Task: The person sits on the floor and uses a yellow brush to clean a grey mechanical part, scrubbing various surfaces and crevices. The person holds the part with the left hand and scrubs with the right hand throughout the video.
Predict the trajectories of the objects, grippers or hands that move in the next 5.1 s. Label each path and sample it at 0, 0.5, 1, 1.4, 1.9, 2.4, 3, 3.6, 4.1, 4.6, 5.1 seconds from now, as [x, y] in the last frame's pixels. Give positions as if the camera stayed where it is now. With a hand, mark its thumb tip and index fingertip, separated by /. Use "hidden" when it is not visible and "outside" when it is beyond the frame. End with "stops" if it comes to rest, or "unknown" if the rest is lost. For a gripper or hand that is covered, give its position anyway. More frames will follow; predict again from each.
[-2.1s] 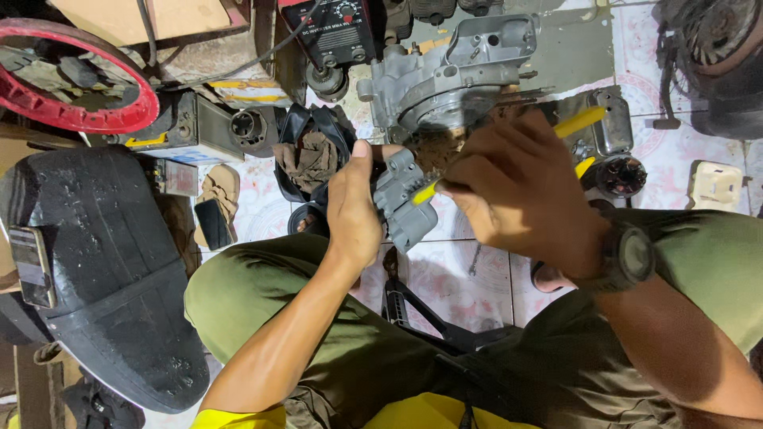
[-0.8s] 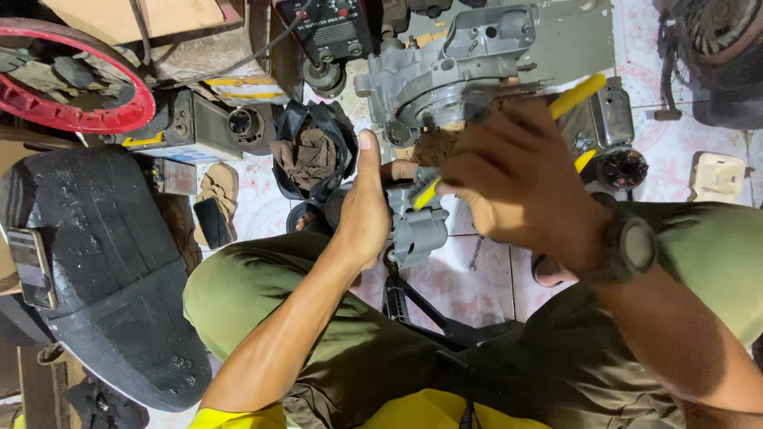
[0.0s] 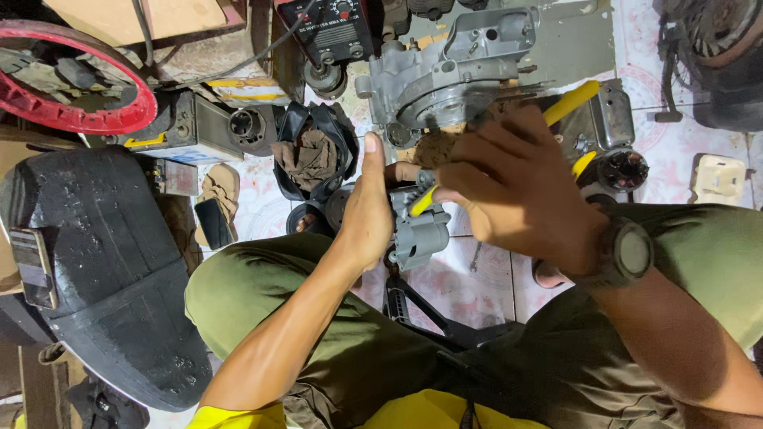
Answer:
grey metal mechanical part: [417, 224] [416, 224] [411, 227] [408, 227] [411, 225] [405, 223] [409, 219] [414, 212] [401, 193] stops
yellow brush: [504, 148] [505, 148] [499, 141] [481, 151] [490, 150] [493, 139] [496, 148] [533, 131] [508, 154] [511, 150] [489, 166]
left hand: [367, 139]/[433, 182] [363, 138]/[427, 181] [354, 144]/[420, 185] [351, 148]/[420, 177] [354, 144]/[423, 179] [346, 147]/[410, 182] [353, 144]/[419, 168] [357, 144]/[425, 163] [341, 154]/[393, 152] [339, 149]/[397, 150] [341, 144]/[398, 150]
right hand: [433, 174]/[450, 183] [431, 175]/[451, 180] [432, 164]/[447, 175] [421, 185]/[434, 186] [425, 180]/[442, 183] [430, 165]/[440, 169] [428, 175]/[443, 180] [451, 161]/[469, 159] [455, 174]/[458, 167] [451, 171]/[459, 171] [436, 194]/[450, 195]

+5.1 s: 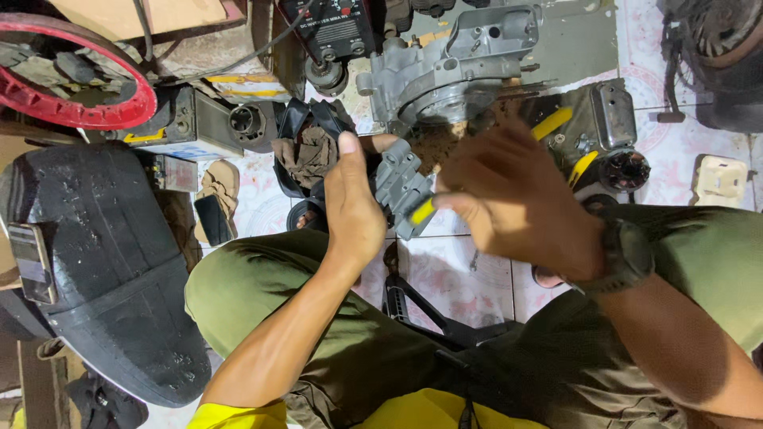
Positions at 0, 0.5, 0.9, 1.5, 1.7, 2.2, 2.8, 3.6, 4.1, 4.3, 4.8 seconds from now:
yellow brush: [491, 166] [506, 148] [504, 152] [493, 153] [477, 170] [495, 158] [498, 151] [480, 171] [501, 154] [485, 168] [498, 159]
right hand: [438, 193]/[451, 194] [449, 171]/[456, 174] [454, 179]/[455, 174] [439, 179]/[453, 179] [432, 197]/[438, 206] [469, 195]/[447, 186] [450, 181]/[453, 179] [435, 195]/[442, 200] [452, 178]/[458, 179] [450, 193]/[443, 204] [448, 184]/[458, 186]

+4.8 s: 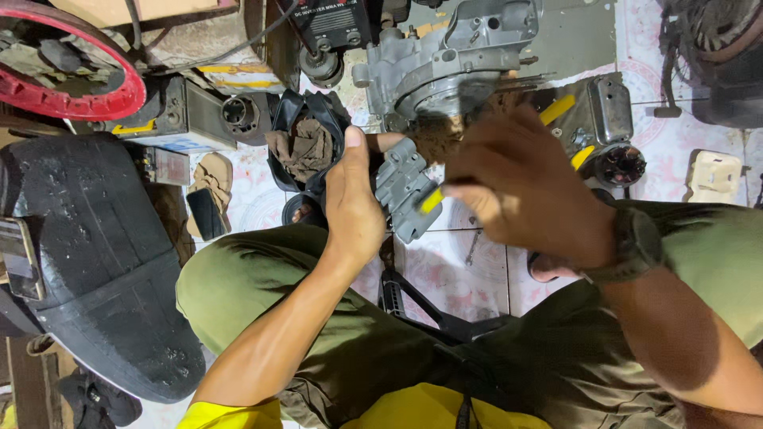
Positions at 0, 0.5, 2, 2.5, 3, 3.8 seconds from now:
grey metal mechanical part: [405, 189] [409, 189] [414, 197] stops
yellow brush: [498, 154] [501, 146] [502, 160] [489, 175] [500, 167] [503, 159]
left hand: [350, 135]/[408, 149] [355, 136]/[409, 148] [365, 142]/[413, 153] [371, 146]/[416, 158] stops
right hand: [447, 179]/[457, 181] [452, 178]/[459, 174] [459, 192]/[461, 183] [449, 206]/[452, 204] [464, 202]/[460, 187] [461, 192]/[464, 183]

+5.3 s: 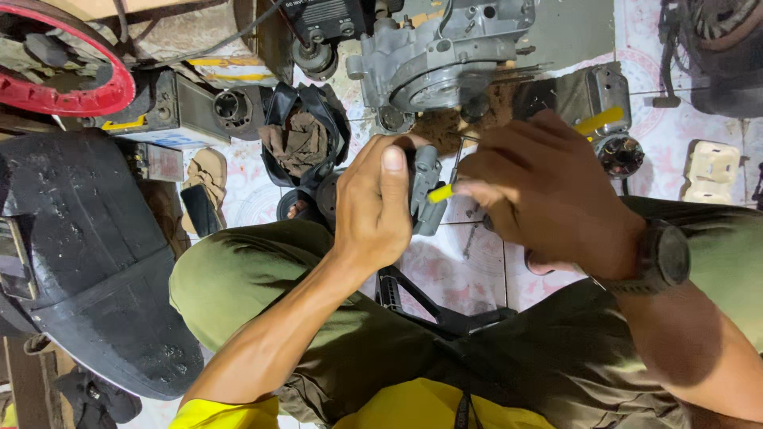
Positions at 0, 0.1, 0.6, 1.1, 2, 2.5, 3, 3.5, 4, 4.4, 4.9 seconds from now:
grey metal mechanical part: [426, 191] [427, 189] [417, 194] [416, 188] [394, 167] [397, 166] [399, 171] stops
yellow brush: [525, 155] [520, 164] [514, 159] [510, 138] [471, 200] [487, 229] [497, 182] [489, 193] [492, 204] [478, 200] [478, 215]
left hand: [392, 153]/[426, 148] [393, 155]/[427, 152] [381, 152]/[415, 148] [394, 161]/[403, 148] [366, 141]/[355, 125] [370, 136]/[362, 130] [376, 132]/[370, 140] [387, 135]/[372, 137] [379, 131]/[373, 140] [393, 140]/[386, 135] [386, 141]/[379, 134]
right hand: [465, 185]/[466, 175] [460, 190]/[461, 188] [456, 189]/[460, 184] [489, 152]/[478, 129] [466, 214]/[440, 183] [503, 219]/[428, 190] [463, 180]/[442, 145] [463, 190]/[456, 171] [466, 196]/[463, 182] [451, 193]/[453, 182] [448, 205]/[452, 189]

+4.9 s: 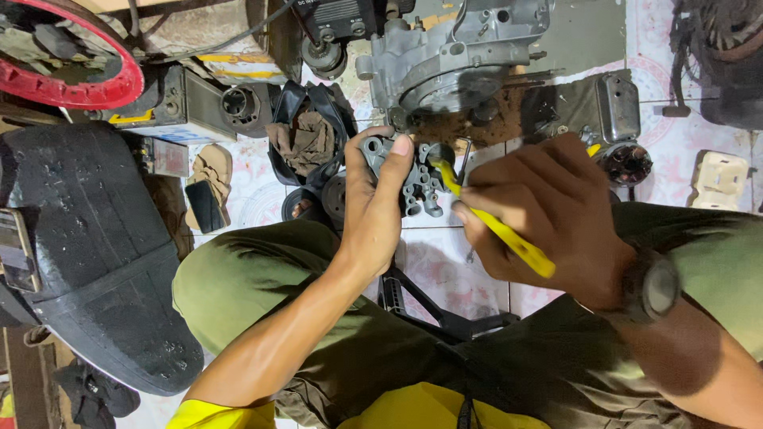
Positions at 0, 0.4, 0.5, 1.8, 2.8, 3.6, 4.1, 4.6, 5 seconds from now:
grey metal mechanical part: [416, 175] [414, 172] [413, 173] [401, 175] [402, 183] [404, 185] [402, 188] stops
yellow brush: [494, 224] [485, 220] [489, 229] [478, 229] [484, 222] [504, 219] [508, 222] [509, 224] [494, 216]
left hand: [399, 146]/[392, 138] [394, 141]/[392, 139] [390, 144]/[389, 139] [375, 141]/[382, 136] [361, 145]/[378, 145] [362, 146]/[379, 146] [361, 146]/[377, 149] [364, 149]/[382, 155] [360, 150]/[379, 157]
right hand: [463, 213]/[468, 197] [460, 216]/[459, 194] [457, 217]/[464, 201] [459, 229]/[453, 206] [458, 211]/[460, 203] [476, 210]/[476, 198] [478, 217]/[478, 206] [475, 212]/[479, 205] [464, 211]/[461, 196]

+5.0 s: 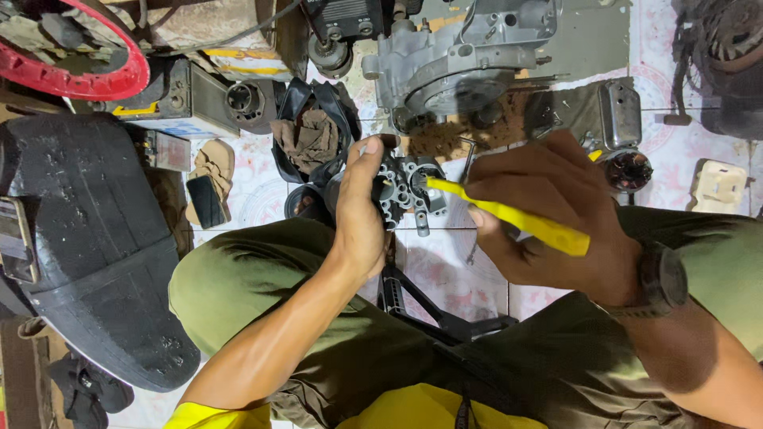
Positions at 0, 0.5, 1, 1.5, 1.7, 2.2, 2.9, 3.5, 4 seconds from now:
yellow brush: [505, 213] [530, 232] [505, 238] [490, 242] [505, 218] [493, 233] [502, 246] stops
left hand: [370, 146]/[388, 154] [376, 146]/[391, 158] [376, 148]/[395, 155] [376, 144]/[389, 148] [376, 148]/[391, 148] [367, 143]/[379, 147] [377, 137]/[395, 138] stops
right hand: [476, 208]/[473, 193] [494, 214]/[493, 204] [474, 226]/[468, 214] [464, 237]/[457, 214] [476, 206]/[476, 198] [454, 227]/[474, 210] [462, 232]/[484, 218] [465, 242]/[488, 223] [464, 235]/[483, 220]

